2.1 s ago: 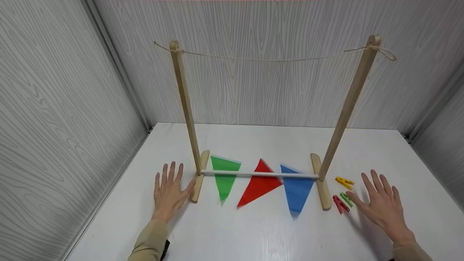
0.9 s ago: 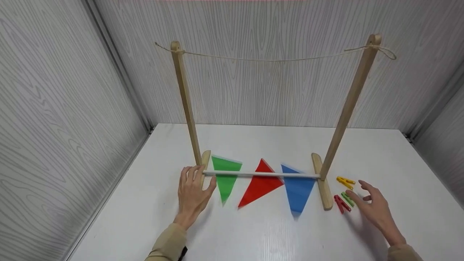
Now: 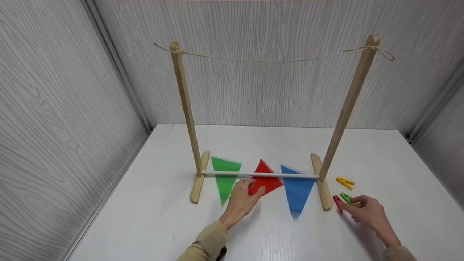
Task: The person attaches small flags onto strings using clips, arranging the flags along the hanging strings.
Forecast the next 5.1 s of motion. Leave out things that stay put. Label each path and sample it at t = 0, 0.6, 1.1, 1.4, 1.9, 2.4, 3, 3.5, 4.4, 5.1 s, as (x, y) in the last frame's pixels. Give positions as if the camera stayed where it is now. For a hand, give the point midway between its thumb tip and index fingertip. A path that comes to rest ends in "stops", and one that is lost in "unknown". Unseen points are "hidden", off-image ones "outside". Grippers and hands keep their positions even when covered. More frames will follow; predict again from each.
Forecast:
blue triangular flag: (297, 188) (297, 188) (297, 188) (296, 190) (294, 197) (296, 197) (287, 204) (285, 207) (279, 200) (279, 192)
left hand: (258, 181) (280, 189) (286, 191) (282, 193) (275, 191) (287, 192) (283, 191) (283, 189) (279, 177) (276, 167)

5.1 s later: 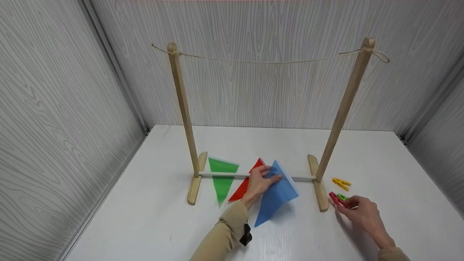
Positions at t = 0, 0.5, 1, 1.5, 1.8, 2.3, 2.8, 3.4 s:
blue triangular flag: (276, 194) (280, 186) (281, 178) (275, 170) (275, 166) (277, 160) (287, 147) (295, 133)
red clothespin: (336, 199) (336, 192) (335, 191) (335, 189) (336, 188) (338, 179) (341, 158) (348, 137)
left hand: (273, 168) (275, 163) (271, 159) (269, 153) (269, 145) (266, 140) (270, 136) (272, 125)
right hand: (337, 202) (338, 195) (336, 192) (336, 190) (336, 189) (339, 180) (343, 158) (353, 136)

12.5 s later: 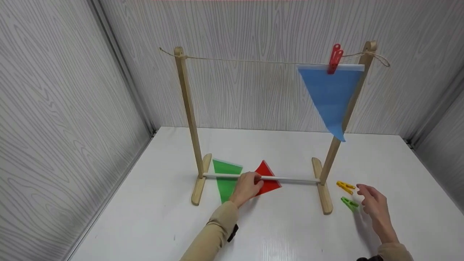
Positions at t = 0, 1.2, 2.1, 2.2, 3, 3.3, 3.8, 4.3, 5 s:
red triangular flag: (265, 182) (264, 187) (263, 198) (263, 199) (264, 201) (263, 202) (258, 203) (259, 200) (258, 193)
right hand: (355, 182) (350, 197) (349, 199) stops

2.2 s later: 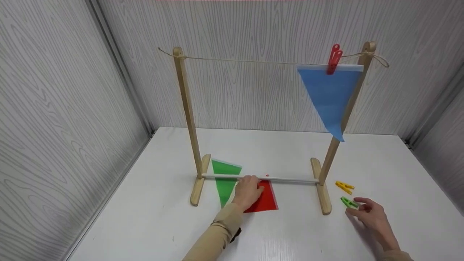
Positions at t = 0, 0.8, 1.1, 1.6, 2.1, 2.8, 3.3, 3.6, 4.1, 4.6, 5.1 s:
red triangular flag: (262, 199) (263, 201) (262, 202) (257, 204) (258, 200) (258, 193) (256, 193) (257, 191) (258, 185) (257, 180) (261, 173)
green clothespin: (349, 203) (349, 203) (349, 203) (349, 203) (349, 203) (349, 203) (348, 203) (348, 204) (348, 201) (346, 192) (341, 185)
left hand: (257, 184) (264, 180) (263, 181) (263, 183) (262, 179) (258, 168) (257, 165) (258, 162) (254, 159) (250, 156) (248, 151)
right hand: (348, 200) (349, 202) (349, 202) (348, 202) (348, 203) (348, 202) (348, 203) (347, 203) (348, 200) (346, 192) (343, 180)

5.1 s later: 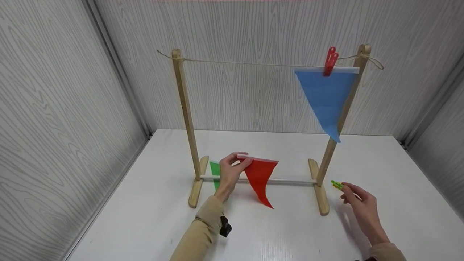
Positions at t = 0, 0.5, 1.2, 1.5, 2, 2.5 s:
red triangular flag: (259, 175) (261, 167) (264, 155) (265, 154) (267, 145) (267, 139)
green clothespin: (339, 186) (334, 177) (332, 157) (327, 148) (323, 129) (322, 111)
left hand: (246, 153) (247, 148) (248, 137) (248, 135) (246, 125) (245, 118)
right hand: (340, 180) (338, 171) (338, 154) (334, 143) (330, 125) (326, 106)

